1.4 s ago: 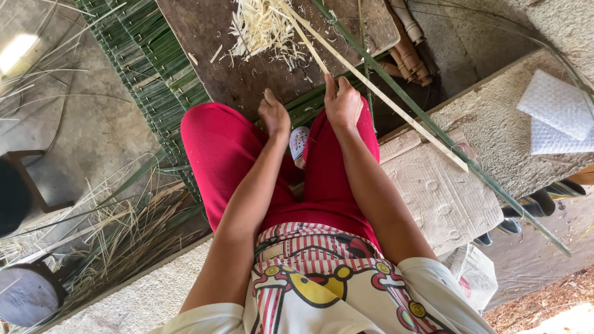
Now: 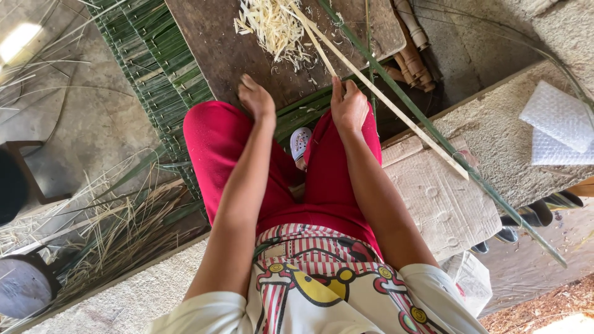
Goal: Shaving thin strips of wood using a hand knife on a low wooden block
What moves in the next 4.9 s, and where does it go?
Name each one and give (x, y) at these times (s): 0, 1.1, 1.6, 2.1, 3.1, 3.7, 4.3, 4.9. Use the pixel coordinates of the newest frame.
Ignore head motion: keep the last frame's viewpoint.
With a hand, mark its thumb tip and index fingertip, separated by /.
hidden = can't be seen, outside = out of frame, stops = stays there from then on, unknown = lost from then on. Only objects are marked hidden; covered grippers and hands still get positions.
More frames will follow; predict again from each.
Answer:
dark-bladed hand knife: (239, 71) (251, 58) (266, 81) (268, 67) (309, 55) (303, 46) (306, 42) (270, 40)
short pale wood strip: (316, 45) (316, 44) (315, 44) (316, 44) (314, 48) (316, 53) (321, 54) (322, 56)
left hand: (246, 75)/(257, 82) (254, 65)/(264, 76) (270, 91)/(279, 103) (267, 78)/(278, 92) (286, 71)/(268, 82) (279, 62)/(257, 78) (286, 58)/(261, 78) (266, 47)/(249, 69)

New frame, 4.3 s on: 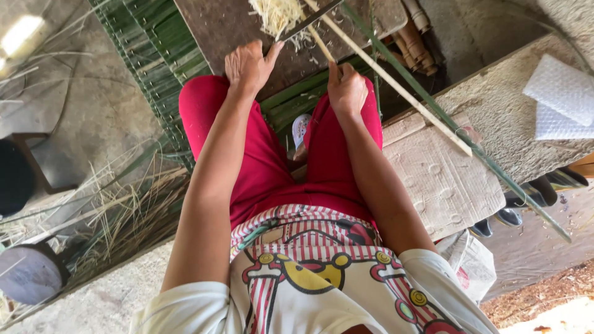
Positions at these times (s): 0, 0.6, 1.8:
dark-bladed hand knife: (302, 25) (264, 25) (262, 9)
left hand: (281, 43)/(257, 64) (260, 32)/(244, 55) (277, 10)/(276, 19)
right hand: (333, 65)/(341, 84) (335, 65)/(344, 83) (347, 72)/(352, 81)

